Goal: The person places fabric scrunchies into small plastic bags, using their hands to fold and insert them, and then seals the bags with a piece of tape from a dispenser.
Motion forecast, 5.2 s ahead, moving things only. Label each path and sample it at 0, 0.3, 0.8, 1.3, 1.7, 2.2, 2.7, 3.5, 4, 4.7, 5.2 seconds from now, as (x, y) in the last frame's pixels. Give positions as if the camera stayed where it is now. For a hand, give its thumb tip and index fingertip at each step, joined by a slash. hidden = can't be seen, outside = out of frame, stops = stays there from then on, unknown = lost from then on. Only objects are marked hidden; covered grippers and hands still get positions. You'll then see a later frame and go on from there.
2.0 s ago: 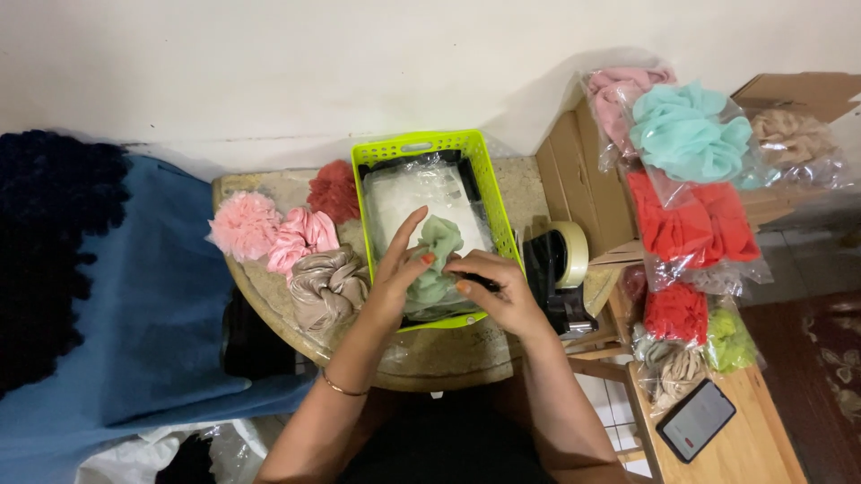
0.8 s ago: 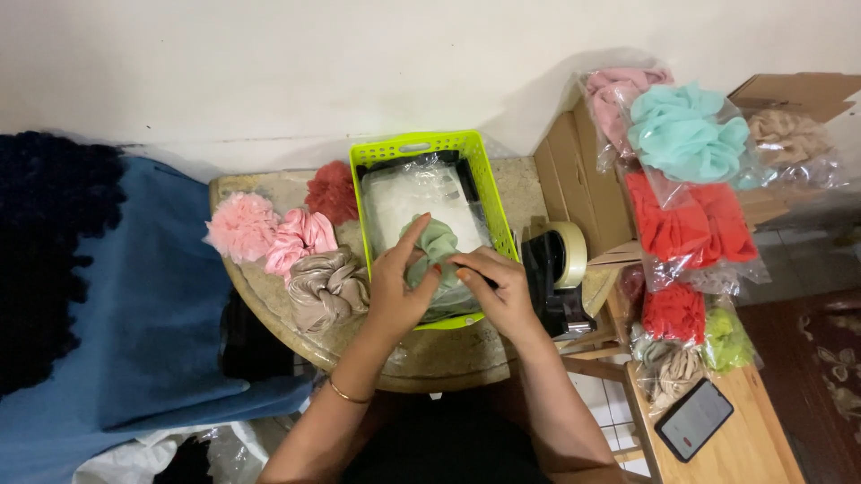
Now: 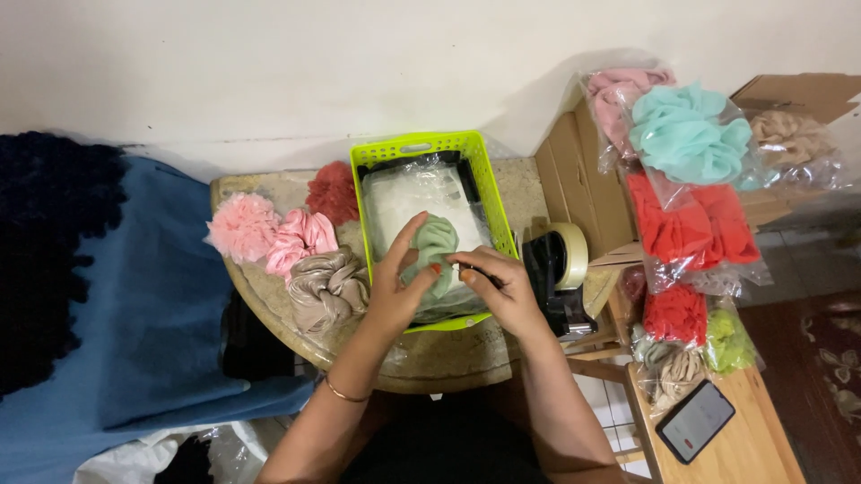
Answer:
left hand: (437, 265)/(424, 210) (447, 276)/(428, 214) (430, 261)/(424, 209) (435, 267)/(422, 206) (435, 268)/(422, 208) (445, 282)/(433, 217) (433, 264)/(419, 210) (437, 269)/(428, 216) (446, 279)/(437, 220) (450, 285)/(448, 221) (440, 268)/(428, 213)
right hand: (462, 267)/(449, 257) (466, 267)/(455, 263) (455, 267)/(442, 257) (477, 255)/(465, 247) (457, 274)/(442, 260) (474, 265)/(461, 265) (455, 269)/(442, 261) (456, 271)/(446, 260) (470, 261)/(456, 257) (463, 266)/(446, 258) (459, 265)/(448, 251)

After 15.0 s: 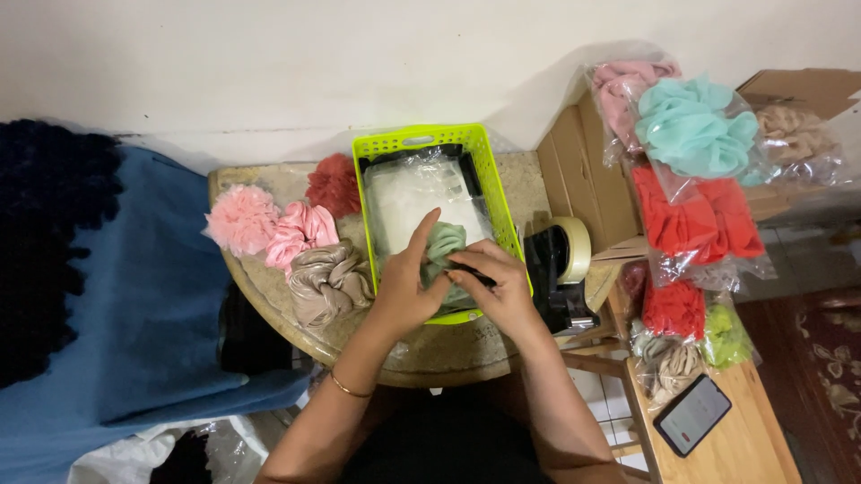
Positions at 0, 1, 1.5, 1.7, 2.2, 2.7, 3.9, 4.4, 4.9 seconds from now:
small black thread snips: (474, 273) (478, 280) (482, 281) (484, 279) (491, 278) (484, 275) stops

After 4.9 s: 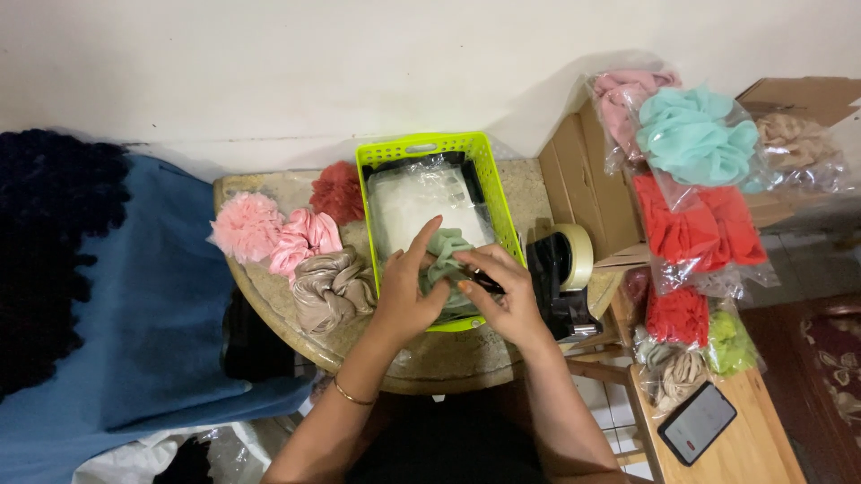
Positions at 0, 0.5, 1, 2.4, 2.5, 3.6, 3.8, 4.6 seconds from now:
right hand: (460, 277)/(453, 254) (456, 288)/(446, 275) (461, 277)/(452, 273) (463, 275)/(448, 264) (464, 272)/(451, 267) (473, 273)/(466, 264) (462, 272)/(454, 260) (468, 274)/(458, 272)

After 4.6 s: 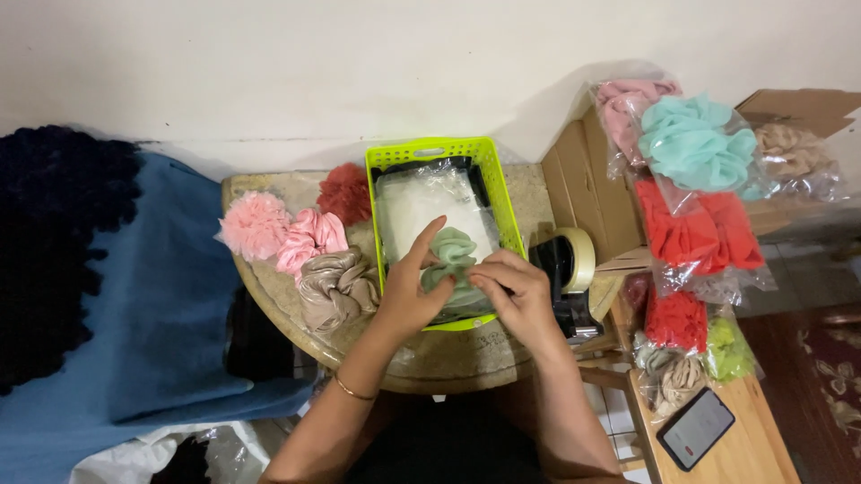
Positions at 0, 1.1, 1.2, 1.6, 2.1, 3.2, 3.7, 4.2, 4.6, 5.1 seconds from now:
sage green scrunchie: (451, 261) (458, 259) (458, 261) (459, 259) (463, 266) (468, 264) (467, 264) (467, 265) (459, 263) (456, 271)
left hand: (449, 280)/(441, 218) (462, 281)/(458, 220) (464, 288)/(463, 225) (452, 271)/(451, 221) (459, 283)/(466, 225) (464, 293)/(471, 231) (457, 289)/(461, 226) (455, 284)/(456, 223) (454, 281)/(449, 224) (420, 261)/(433, 226)
right hand: (472, 275)/(463, 273) (486, 272)/(476, 267) (486, 274)/(478, 259) (467, 291)/(454, 275) (490, 275)/(484, 260) (484, 277)/(478, 257) (488, 287)/(479, 269) (476, 294)/(468, 275) (492, 277)/(479, 272) (483, 271)/(467, 256)

